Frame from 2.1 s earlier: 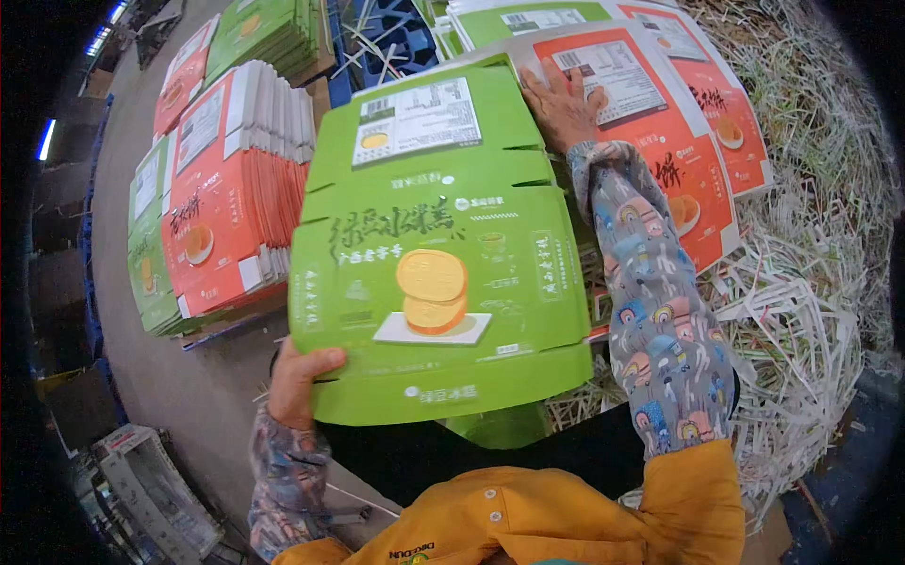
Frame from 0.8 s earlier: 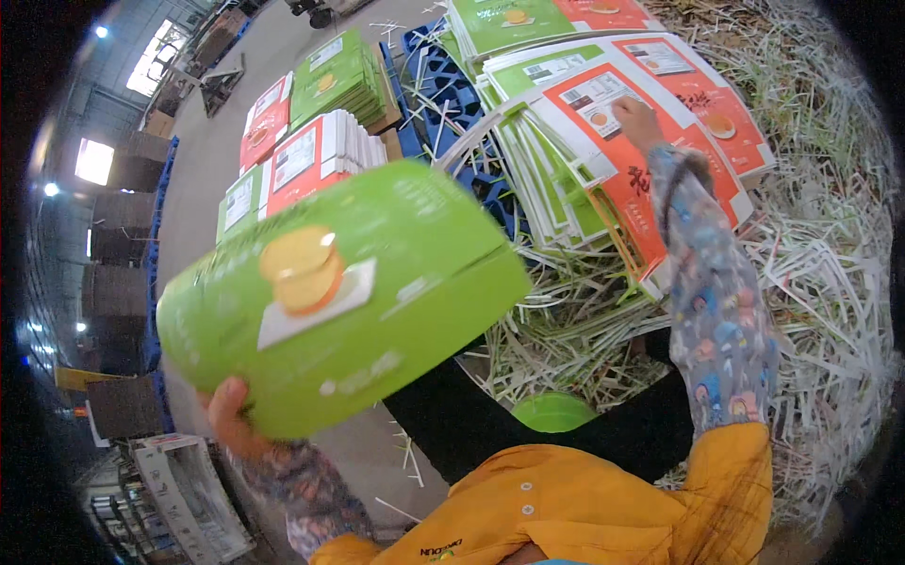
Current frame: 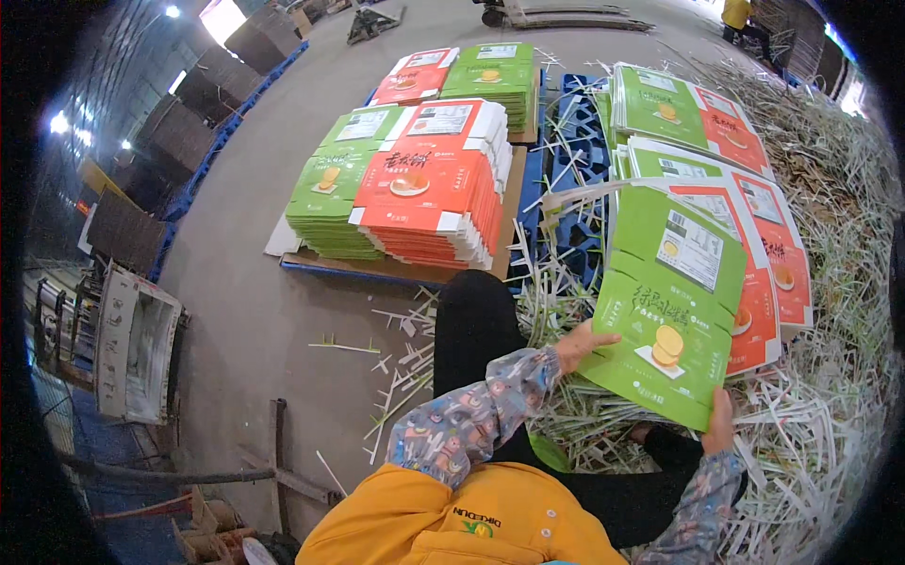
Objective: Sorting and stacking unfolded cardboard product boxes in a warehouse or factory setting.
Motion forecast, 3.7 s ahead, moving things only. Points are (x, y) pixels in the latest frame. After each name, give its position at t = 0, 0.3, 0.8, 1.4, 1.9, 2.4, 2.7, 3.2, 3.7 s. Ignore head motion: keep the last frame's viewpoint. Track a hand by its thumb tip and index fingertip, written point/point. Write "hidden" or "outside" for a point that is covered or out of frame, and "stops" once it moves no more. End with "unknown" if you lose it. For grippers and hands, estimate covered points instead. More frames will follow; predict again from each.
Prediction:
bundle of green flat boxes: (672, 299) (670, 299) (696, 311) (718, 300) (716, 279) (668, 304) (649, 305) (612, 322) (369, 179)
left hand: (620, 338)/(621, 326) (608, 338)/(610, 329) (616, 352)/(617, 340) (662, 368)/(676, 371) (649, 317)/(647, 303) (607, 349)/(603, 349) (603, 347)/(602, 337) (553, 359)/(551, 340) (374, 271)/(363, 249)
right hand: (720, 389)/(710, 382) (716, 379)/(708, 373) (734, 385)/(734, 377) (743, 375)/(763, 345) (742, 395)/(748, 379) (675, 388)/(677, 380) (664, 386)/(654, 381) (696, 357)/(704, 348) (598, 131)/(605, 110)

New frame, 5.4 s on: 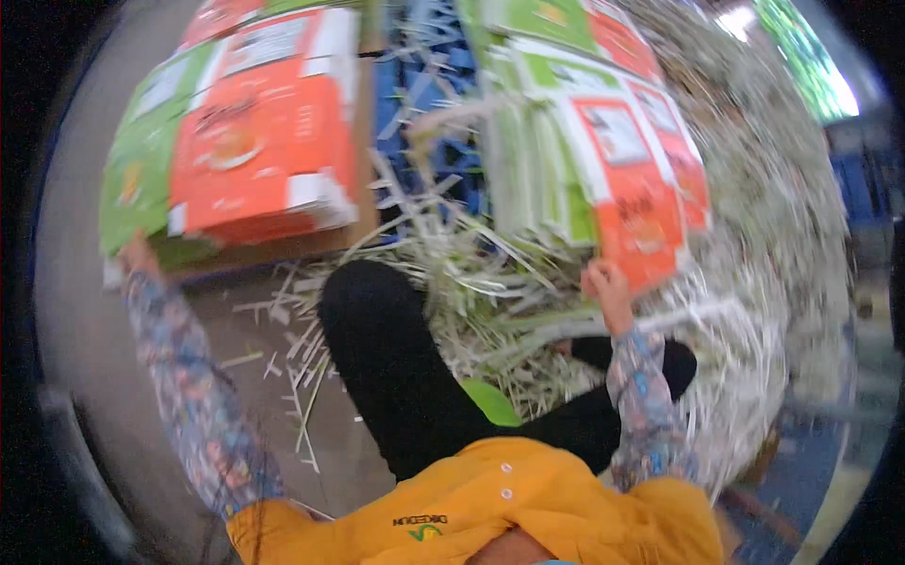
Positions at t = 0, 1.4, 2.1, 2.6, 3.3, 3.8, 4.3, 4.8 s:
bundle of green flat boxes: (144, 148) (231, 137) stops
bundle of red flat boxes: (629, 191) (641, 240) (651, 245) (655, 251) (670, 257) (671, 260) (659, 255) (636, 250)
left hand: (121, 244)/(114, 246) (551, 259)/(549, 258) (587, 286)/(583, 285) (590, 309)/(586, 312) (593, 315)/(583, 323) (588, 326)/(577, 327) (574, 288)/(570, 284) (559, 279)/(554, 275)
right hand: (588, 268)/(586, 270) (670, 309)/(660, 305) (647, 312)/(634, 300) (636, 310)/(627, 301) (646, 314)/(646, 302) (640, 312)/(640, 301) (627, 308)/(625, 298) (684, 308)/(671, 303)

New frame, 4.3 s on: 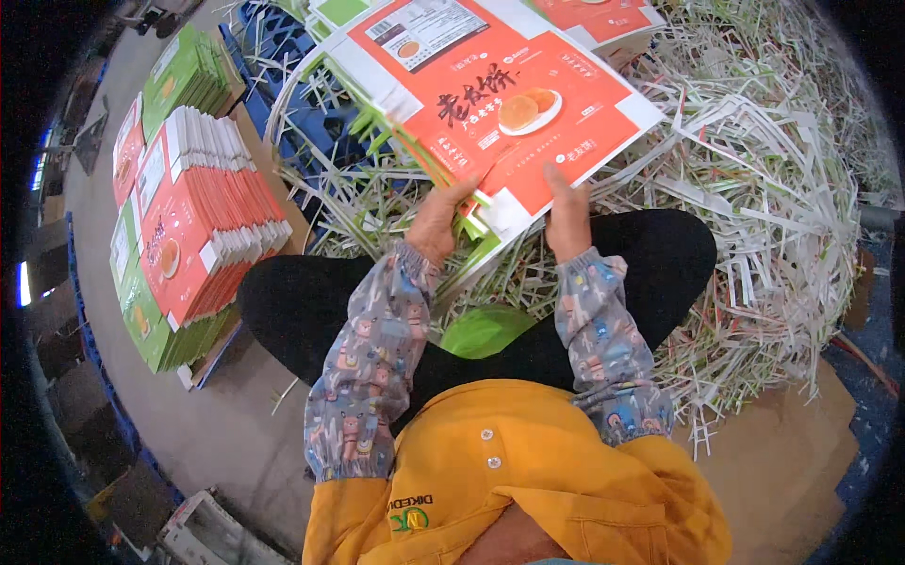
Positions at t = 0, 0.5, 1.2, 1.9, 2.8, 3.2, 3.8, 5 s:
bundle of red flat boxes: (481, 88) (468, 100) (472, 91) (471, 84) (473, 78) (477, 76) (493, 91) (546, 106)
left hand: (469, 178)/(474, 173) (437, 181)/(448, 176) (470, 190)/(471, 177) (473, 169)/(477, 153) (466, 171)/(462, 154) (437, 166)/(444, 148) (504, 180)/(508, 166) (353, 195)/(339, 171)
right hand: (548, 167)/(550, 153) (652, 127)/(636, 129) (651, 139)/(635, 133) (607, 174)/(593, 172) (648, 109)/(640, 110) (671, 103)/(675, 97) (592, 172)/(574, 159) (639, 174)/(633, 163)

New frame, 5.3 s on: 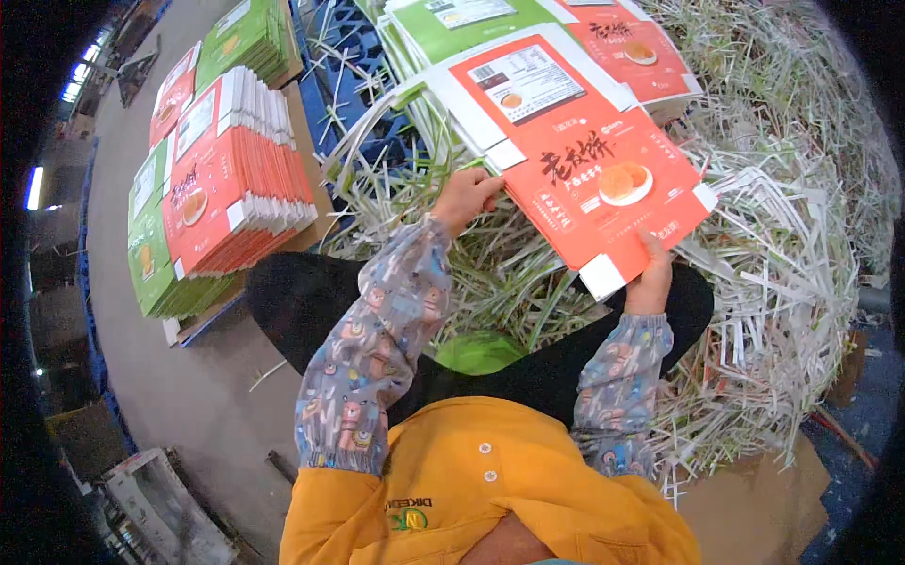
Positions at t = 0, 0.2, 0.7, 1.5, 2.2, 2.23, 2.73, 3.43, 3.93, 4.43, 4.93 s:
bundle of red flat boxes: (574, 144) (580, 147) (576, 146) (593, 168) (519, 144) (519, 143) (499, 147) (495, 169) (487, 174) (475, 219) (452, 188)
long white cardboard trim strips: (389, 99) (389, 99) (373, 120) (299, 12) (394, 52) stops
left hand: (501, 184)/(491, 198) (395, 191)/(391, 195) (442, 137)/(405, 88) (318, 4)/outside (500, 210)/(496, 192) (498, 211)/(495, 191) (459, 211)/(463, 192) (452, 233)/(450, 213) (429, 237)/(425, 217) (387, 279)/(389, 252) (379, 259)/(380, 235)
right hand: (648, 228)/(647, 218) (656, 225)/(650, 216) (671, 241)/(668, 221) (702, 282)/(690, 247) (597, 245)/(592, 230) (607, 243)/(600, 229) (647, 234)/(632, 227) (594, 138)/(613, 140) (582, 138)/(585, 147) (679, 107)/(684, 108) (648, 62)/(653, 44)

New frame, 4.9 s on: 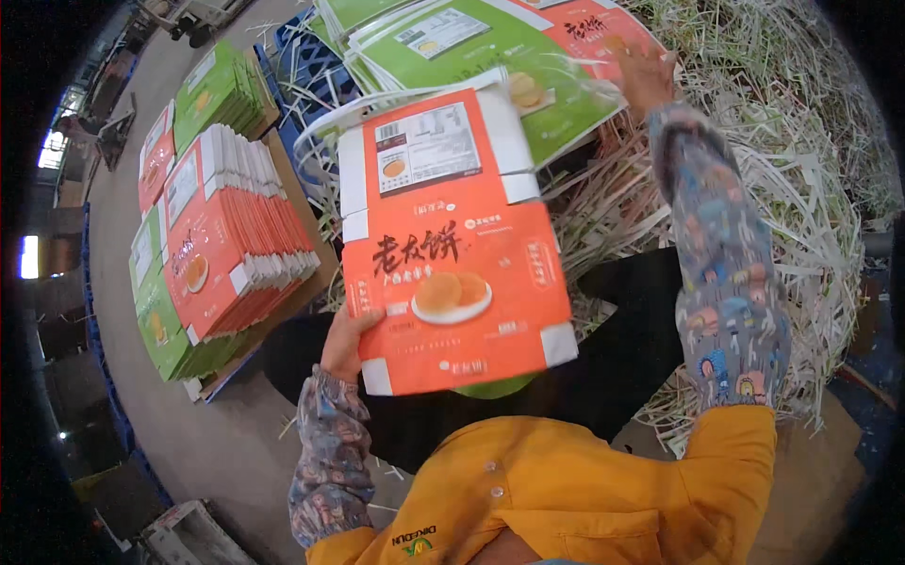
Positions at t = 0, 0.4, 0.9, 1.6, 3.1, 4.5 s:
bundle of red flat boxes: (441, 229) (440, 234) (435, 234) (418, 231) (340, 247) (256, 419)
long white cardboard trim strips: (389, 99) (389, 99) (389, 99) (333, 106) (457, 59) hidden
left hand: (382, 312)/(379, 285) (381, 310)/(380, 289) (379, 311)/(375, 289) (384, 307)/(381, 281) (293, 340)/(296, 295) (224, 515)/(208, 489)
right hand: (616, 60)/(618, 40) (539, 191)/(534, 206) (536, 198)/(537, 205) (565, 163)/(564, 178) (553, 74)/(550, 64) (377, 201)/(355, 127)

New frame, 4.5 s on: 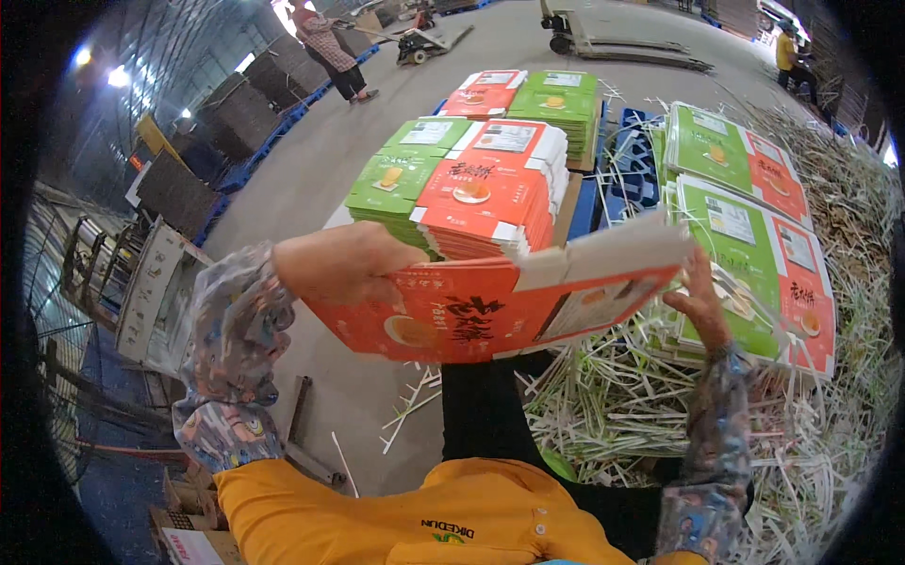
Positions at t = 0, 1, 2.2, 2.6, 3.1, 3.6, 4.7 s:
bundle of red flat boxes: (495, 304) (485, 317) (456, 275) (460, 277) (426, 268) (454, 282) (522, 319)
left hand: (397, 307)/(418, 283) (340, 311)/(347, 304) (320, 272)/(326, 254) (320, 273)/(326, 257) (313, 282)/(319, 264) (326, 305)/(330, 279) (409, 356)/(397, 332)
right hand: (665, 293)/(682, 246) (593, 325)/(594, 326) (603, 309)/(587, 298) (603, 303)/(593, 299) (573, 424)/(580, 411) (572, 282)/(557, 262) (649, 314)/(633, 292)

